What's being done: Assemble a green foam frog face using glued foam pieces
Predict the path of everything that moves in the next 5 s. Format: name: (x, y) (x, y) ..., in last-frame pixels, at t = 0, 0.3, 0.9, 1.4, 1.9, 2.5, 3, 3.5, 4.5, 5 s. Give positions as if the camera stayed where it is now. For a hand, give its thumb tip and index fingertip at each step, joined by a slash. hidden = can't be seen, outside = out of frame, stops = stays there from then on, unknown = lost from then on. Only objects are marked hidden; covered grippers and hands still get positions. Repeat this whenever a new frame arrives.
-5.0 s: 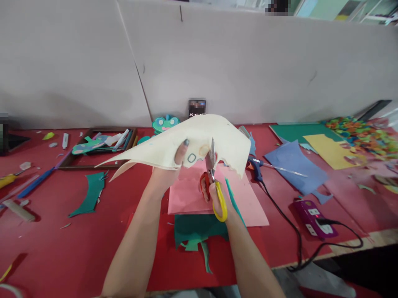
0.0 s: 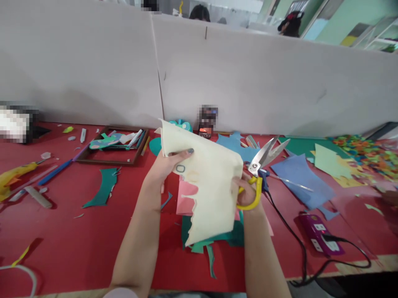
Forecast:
scissors with yellow and red handles: (255, 171) (257, 174) (262, 181) (265, 181) (297, 181) (260, 204) (231, 201) (228, 193) stops
large cream foam sheet: (208, 180) (219, 177) (220, 171) (221, 172) (223, 175) (217, 176) (223, 176) (226, 174) stops
left hand: (193, 152)/(188, 140) (204, 152)/(201, 151) (202, 149)/(199, 152) (206, 153)/(204, 154) (204, 152)/(204, 152) (202, 152)/(202, 150) (204, 153)/(204, 151) (208, 156)/(209, 156) stops

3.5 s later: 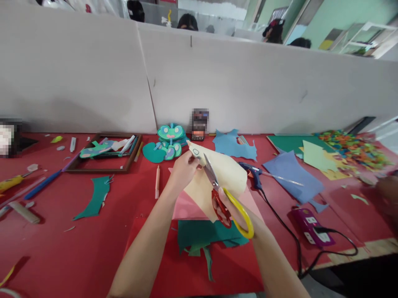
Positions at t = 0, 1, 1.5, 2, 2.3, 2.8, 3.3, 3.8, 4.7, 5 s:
scissors with yellow and red handles: (221, 194) (220, 194) (219, 194) (218, 195) (216, 195) (216, 195) (215, 193) (219, 192) (212, 193) (210, 194)

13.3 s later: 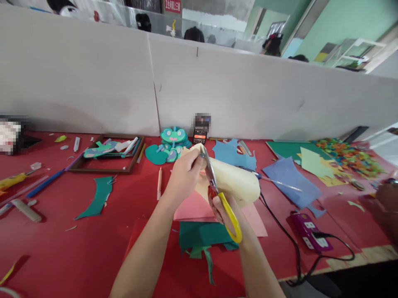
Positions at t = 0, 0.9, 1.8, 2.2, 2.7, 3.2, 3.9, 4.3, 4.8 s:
scissors with yellow and red handles: (217, 195) (263, 203) (228, 177) (222, 172) (227, 173) (224, 172) (221, 171) (225, 171) (229, 171)
large cream foam sheet: (229, 180) (209, 233) stops
small cream foam cutout: hidden (192, 151) (203, 168) (207, 169) (210, 168) (210, 169) (207, 167) (208, 166) (209, 171)
left hand: (201, 157)/(196, 167) (192, 151)/(188, 171) (204, 167)/(202, 174) (206, 169)/(204, 175) (207, 170)/(207, 172) (207, 170)/(207, 172) (208, 169)/(206, 169) (208, 167)/(207, 168) (209, 175)/(209, 176)
right hand: (212, 195)/(213, 208) (270, 192)/(252, 229) unknown

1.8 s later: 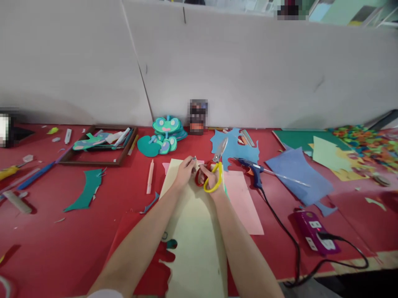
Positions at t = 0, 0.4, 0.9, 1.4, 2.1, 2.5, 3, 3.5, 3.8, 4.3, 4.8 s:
scissors with yellow and red handles: (220, 171) (216, 166) (221, 167) (218, 166) (215, 165) (219, 165) (224, 164) (220, 163) (207, 167) (202, 170) (202, 170)
small cream foam cutout: (195, 161) (199, 162) (203, 161) (204, 162) (199, 160) (200, 159) (201, 164) (199, 161) (194, 150) (191, 147) (192, 148)
left hand: (197, 160)/(194, 167) (199, 162)/(196, 168) (200, 163)/(200, 165) (200, 164)/(200, 166) (200, 162)/(199, 162) (200, 160)/(199, 161) (201, 169)/(201, 169) (198, 161)/(197, 163) (193, 149)/(193, 152) (191, 145)/(190, 149) (191, 146)/(190, 149)

